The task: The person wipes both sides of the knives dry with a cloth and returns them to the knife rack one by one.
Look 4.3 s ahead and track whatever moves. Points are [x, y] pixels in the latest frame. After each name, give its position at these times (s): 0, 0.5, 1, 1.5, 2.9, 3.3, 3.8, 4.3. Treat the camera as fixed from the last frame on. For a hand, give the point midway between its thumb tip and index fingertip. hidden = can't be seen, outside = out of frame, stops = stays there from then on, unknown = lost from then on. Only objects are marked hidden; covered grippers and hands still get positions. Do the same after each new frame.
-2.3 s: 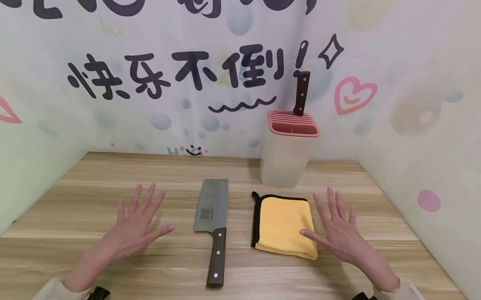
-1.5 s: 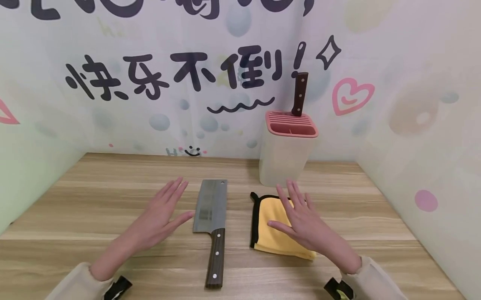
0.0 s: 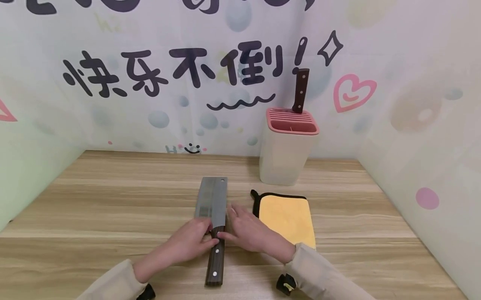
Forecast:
steel cleaver with dark wooden handle: [214, 217] [214, 217] [214, 217] [213, 216] [213, 209] [213, 208] [217, 197] [223, 185]
left hand: [214, 237] [215, 243] [216, 242] [217, 244] [216, 235] [219, 235] [230, 228] [242, 224]
right hand: [222, 219] [220, 229] [218, 232] [218, 237] [216, 225] [219, 224] [224, 215] [230, 207]

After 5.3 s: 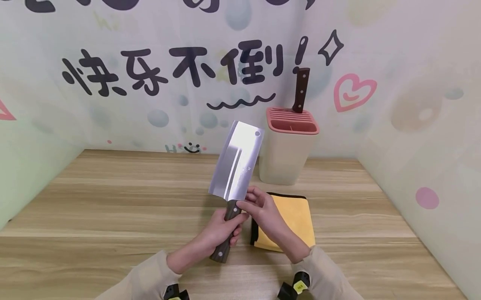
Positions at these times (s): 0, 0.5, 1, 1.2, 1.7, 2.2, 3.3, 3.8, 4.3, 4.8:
steel cleaver with dark wooden handle: [232, 181] [236, 178] [236, 180] [234, 180] [226, 172] [222, 170] [222, 172] [223, 174] [222, 175] [227, 180]
yellow cloth with black trim: [285, 222] [285, 222] [285, 222] [285, 222] [285, 222] [285, 222] [280, 214] [280, 214] [285, 187] [281, 177]
left hand: [245, 218] [245, 208] [245, 210] [244, 209] [236, 201] [232, 201] [232, 203] [232, 204] [232, 206] [234, 211]
right hand: [237, 196] [242, 193] [242, 194] [241, 194] [254, 213] [276, 239] [280, 215] [279, 214] [290, 189] [282, 171]

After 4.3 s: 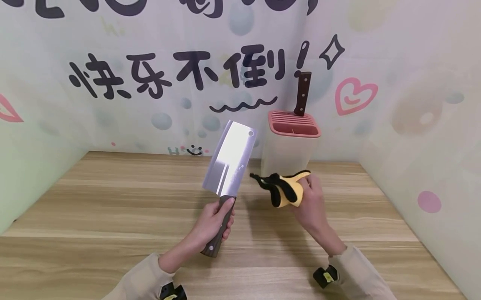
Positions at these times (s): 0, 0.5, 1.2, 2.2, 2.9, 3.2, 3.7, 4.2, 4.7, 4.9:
steel cleaver with dark wooden handle: [225, 177] [229, 181] [237, 180] [239, 188] stops
yellow cloth with black trim: [286, 188] [283, 179] [260, 196] [267, 184] [277, 169] [279, 165] [277, 167] [266, 177] [260, 181] [258, 182]
left hand: [234, 207] [236, 212] [236, 223] [239, 223] [238, 227] [238, 226] [237, 227] [240, 229] stops
right hand: [292, 191] [284, 173] [247, 200] [251, 186] [260, 168] [262, 164] [261, 167] [250, 177] [242, 184] [241, 185]

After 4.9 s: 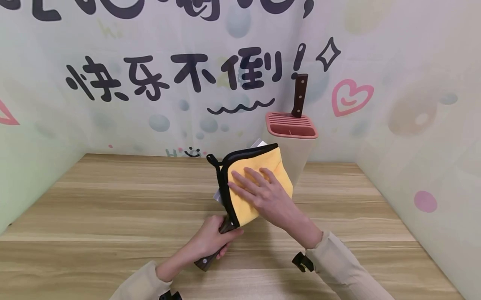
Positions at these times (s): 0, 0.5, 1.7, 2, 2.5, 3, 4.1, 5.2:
steel cleaver with dark wooden handle: [239, 191] [238, 191] [238, 190] [237, 189] [235, 188] [234, 185] stops
yellow cloth with black trim: [256, 183] [263, 177] [283, 167] [282, 169] [272, 175] [264, 182] [261, 183] [280, 168]
left hand: [237, 233] [237, 233] [234, 234] [234, 233] [234, 229] [233, 227] stops
right hand: [239, 186] [248, 181] [270, 167] [267, 169] [257, 177] [249, 186] [247, 189] [267, 168]

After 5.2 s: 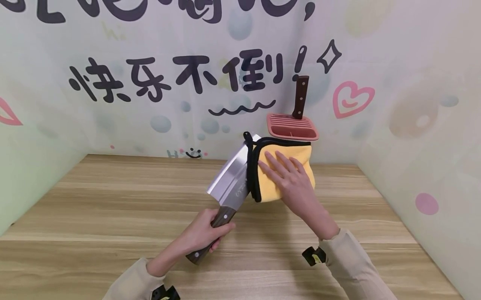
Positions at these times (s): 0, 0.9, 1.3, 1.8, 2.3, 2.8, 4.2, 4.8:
yellow cloth with black trim: [281, 169] [287, 168] [282, 172] [269, 183] [259, 192] [255, 194] [280, 174] [285, 172]
right hand: [268, 170] [272, 168] [267, 173] [253, 185] [246, 196] [241, 199] [266, 175] [271, 172]

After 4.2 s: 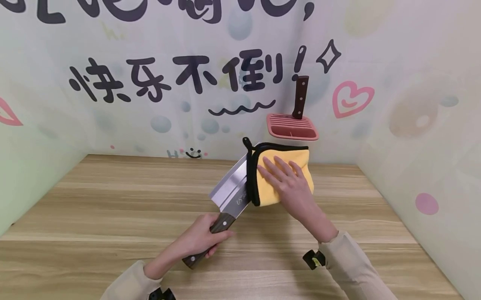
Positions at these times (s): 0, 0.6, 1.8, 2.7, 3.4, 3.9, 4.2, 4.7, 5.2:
yellow cloth with black trim: [280, 173] [285, 172] [265, 183] [252, 193] [249, 193] [257, 184] [263, 179] [274, 173] [278, 170]
right hand: [266, 175] [271, 172] [250, 185] [238, 199] [236, 198] [243, 188] [248, 181] [259, 172] [264, 168]

